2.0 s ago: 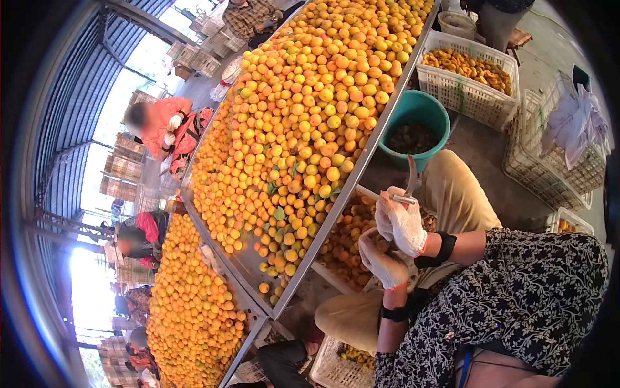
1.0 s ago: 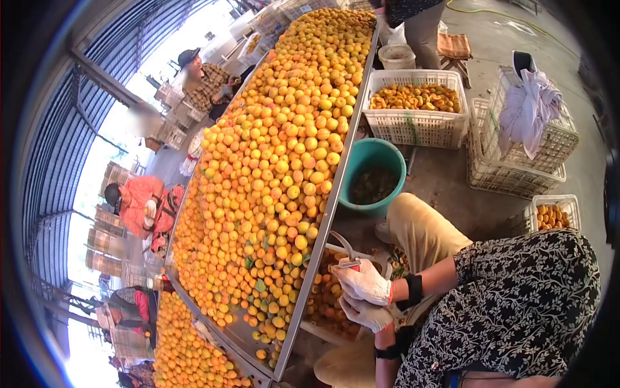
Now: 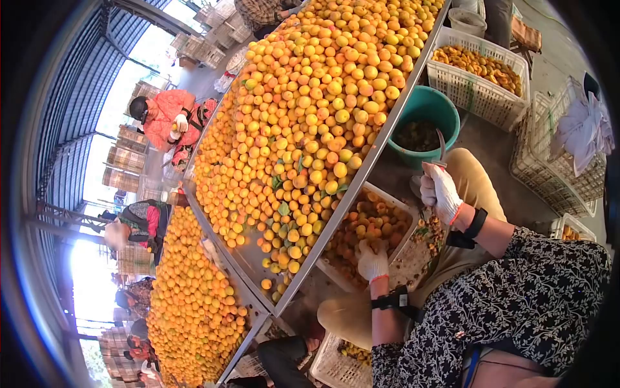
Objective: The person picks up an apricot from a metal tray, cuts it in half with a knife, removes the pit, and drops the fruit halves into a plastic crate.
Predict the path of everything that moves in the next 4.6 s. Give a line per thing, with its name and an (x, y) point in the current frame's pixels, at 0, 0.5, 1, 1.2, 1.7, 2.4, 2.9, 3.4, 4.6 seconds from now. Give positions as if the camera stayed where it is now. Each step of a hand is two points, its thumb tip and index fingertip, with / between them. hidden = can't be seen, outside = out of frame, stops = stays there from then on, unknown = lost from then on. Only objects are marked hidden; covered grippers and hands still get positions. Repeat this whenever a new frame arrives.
curved knife with red handle: (441, 161) (429, 170) (437, 168) (442, 166) (450, 164) (400, 210) (408, 241) (407, 246) (393, 238)
orange apricot: hidden hidden hidden hidden (312, 174) (341, 217) (381, 243) (386, 239) (387, 239)
left hand: (375, 242)/(367, 243) (363, 257)/(355, 254) (358, 262)/(351, 260) (354, 261)/(349, 258) (326, 171)/(320, 169) (332, 220)/(325, 204) (388, 250)/(372, 226) (393, 244)/(378, 227) (379, 245)/(394, 227)
right hand: (425, 164)/(433, 176) (416, 176)/(428, 187) (423, 173)/(434, 184) (428, 170)/(438, 182) (436, 166)/(445, 180) (404, 218)/(405, 221) (413, 254)/(409, 248) (407, 256)/(403, 254) (398, 251)/(401, 256)

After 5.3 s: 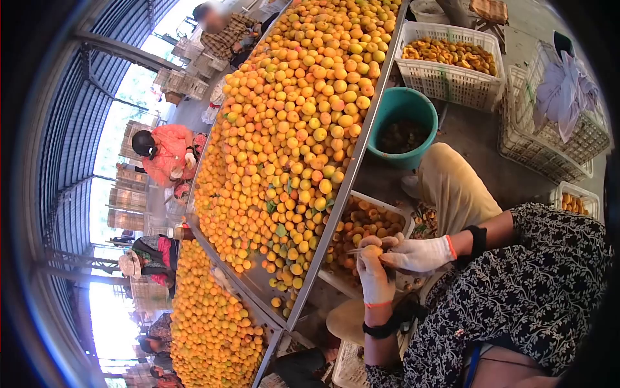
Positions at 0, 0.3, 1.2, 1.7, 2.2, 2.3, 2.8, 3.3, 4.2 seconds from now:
curved knife with red handle: (378, 249) (376, 251) (357, 223) (390, 202) (392, 206) (380, 191) (406, 150) (394, 203) (379, 201)
orange apricot: (371, 253) (371, 250) (351, 267) (366, 263) (357, 269) (356, 270) (345, 278) (371, 267) hidden
left hand: (369, 247)/(382, 243) (367, 242)/(373, 242) (329, 267)/(344, 254) (384, 257)/(343, 251) (365, 255)/(361, 248) (368, 254)/(367, 247) (327, 286)/(336, 263) (350, 266)/(366, 255) (365, 249)/(375, 246)
right hand: (385, 260)/(383, 263) (379, 257)/(386, 262) (355, 238)/(366, 244) (366, 213)/(377, 226) (361, 225)/(371, 233) (359, 206)/(370, 221) (383, 157)/(395, 180) (368, 210)/(373, 223) (364, 216)/(374, 227)

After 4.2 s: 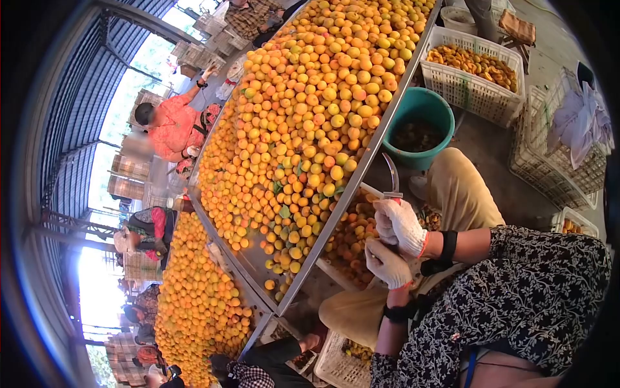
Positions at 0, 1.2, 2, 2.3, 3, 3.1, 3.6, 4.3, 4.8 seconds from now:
curved knife with red handle: (394, 191) (392, 180) (389, 222) (396, 190) (344, 243) (346, 240) (362, 231) (360, 240) (373, 258)
yellow-orange apricot: hidden hidden hidden hidden hidden hidden (281, 270) (282, 268) (342, 259)
left hand: (372, 239)/(382, 238) (352, 221)/(378, 209) (380, 230)/(383, 223) (373, 227)/(374, 226) (317, 250)/(333, 228) (327, 246)/(342, 227) (286, 271)/(286, 266) (282, 273)/(278, 263) (340, 268)/(333, 251)
right hand: (378, 205)/(386, 217) (386, 193)/(390, 193) (386, 233)/(392, 240) (391, 205)/(394, 213) (338, 262)/(348, 260) (339, 268)/(348, 265) (358, 247)/(367, 247) (361, 249)/(368, 249) (378, 270)/(380, 264)

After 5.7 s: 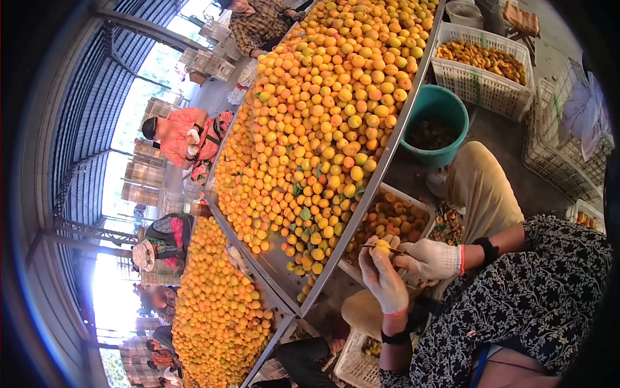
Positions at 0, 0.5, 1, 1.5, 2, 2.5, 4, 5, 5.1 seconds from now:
curved knife with red handle: (395, 250) (393, 250) (394, 251) (388, 257) (376, 239) (411, 195) (411, 220) (414, 182) (410, 187)
yellow-orange apricot: (382, 249) (386, 249) (385, 250) (382, 251) (381, 261) (389, 259) hidden hidden hidden
small whitish rag: hidden hidden hidden hidden hidden hidden hidden (298, 291) (300, 263)
left hand: (375, 249)/(378, 239) (371, 254)/(389, 241) (366, 244)/(392, 245) (361, 245)/(383, 252) (385, 253)/(375, 248) (364, 258)/(393, 248) (380, 229)/(403, 216) (308, 263)/(301, 273) (303, 244)/(301, 256)
right hand: (398, 261)/(405, 264) (398, 259)/(407, 269) (392, 260)/(390, 263) (386, 255)/(399, 259) (375, 248)/(386, 244) (392, 204)/(398, 222) (411, 233)/(409, 223) (408, 195)/(413, 198) (406, 201)/(411, 203)

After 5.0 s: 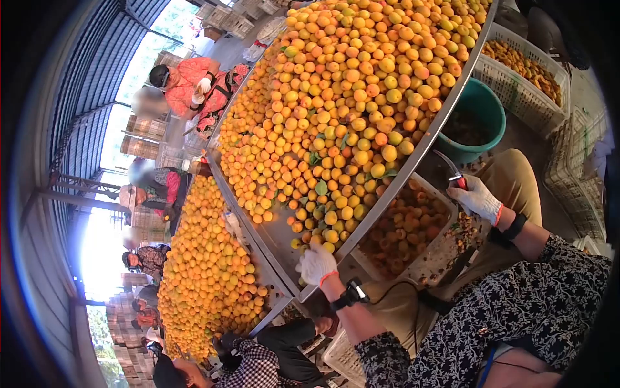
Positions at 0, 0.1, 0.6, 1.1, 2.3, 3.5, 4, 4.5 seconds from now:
curved knife with red handle: (457, 177) (451, 180) (445, 185) (428, 214) (436, 256) (430, 251) (419, 254) (423, 206)
small whitish rag: (301, 272) (309, 242) stops
yellow apricot: hidden hidden (285, 257) (310, 245) (413, 252) (428, 258) (414, 243) (391, 254)
left hand: (318, 243)/(307, 252) (318, 222)/(311, 234) (285, 252)/(280, 250) (312, 250)/(300, 238) (421, 255)/(407, 243) (428, 251)/(438, 243) (394, 234)/(422, 241) (376, 254)/(371, 247)
right hand: (449, 189)/(452, 193) (445, 195)/(449, 198) (442, 199)/(444, 200) (432, 222)/(429, 222) (437, 270)/(439, 266) (434, 263)/(434, 268) (416, 258)/(429, 267) (413, 222)/(421, 233)

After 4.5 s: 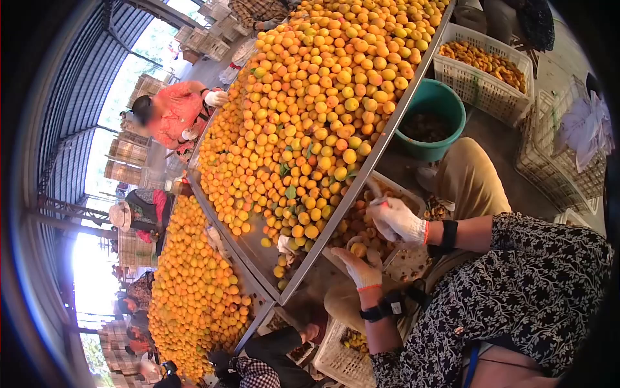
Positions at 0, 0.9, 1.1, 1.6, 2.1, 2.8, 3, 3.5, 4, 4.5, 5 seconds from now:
curved knife with red handle: (379, 198) (418, 205) (407, 174) (404, 171) (417, 192) (410, 177) (416, 164) (407, 157) (413, 142) (402, 159) (396, 232)
yellow apricot: (358, 249) hidden hidden hidden hidden hidden hidden (381, 224) (401, 218) hidden hidden
yellow apricot: hidden hidden hidden hidden hidden hidden hidden hidden hidden (309, 231) (360, 238)
left hand: (342, 248)/(340, 245) (404, 232)/(379, 226) (389, 232)/(386, 222) (377, 229)/(391, 227) (390, 224)/(388, 225) (407, 218)/(403, 215) (390, 214)/(400, 213) (400, 224)/(379, 217) (386, 204)/(399, 208) (314, 228)/(305, 232) (360, 245)/(349, 227)
right hand: (370, 213)/(379, 223) (390, 222)/(394, 220) (388, 189)/(393, 195) (389, 177)/(395, 193) (390, 201)/(398, 208) (393, 186)/(397, 199) (398, 177)/(409, 184) (390, 168)/(400, 180) (406, 152)/(407, 144) (401, 169)/(405, 173) (402, 242)/(400, 236)

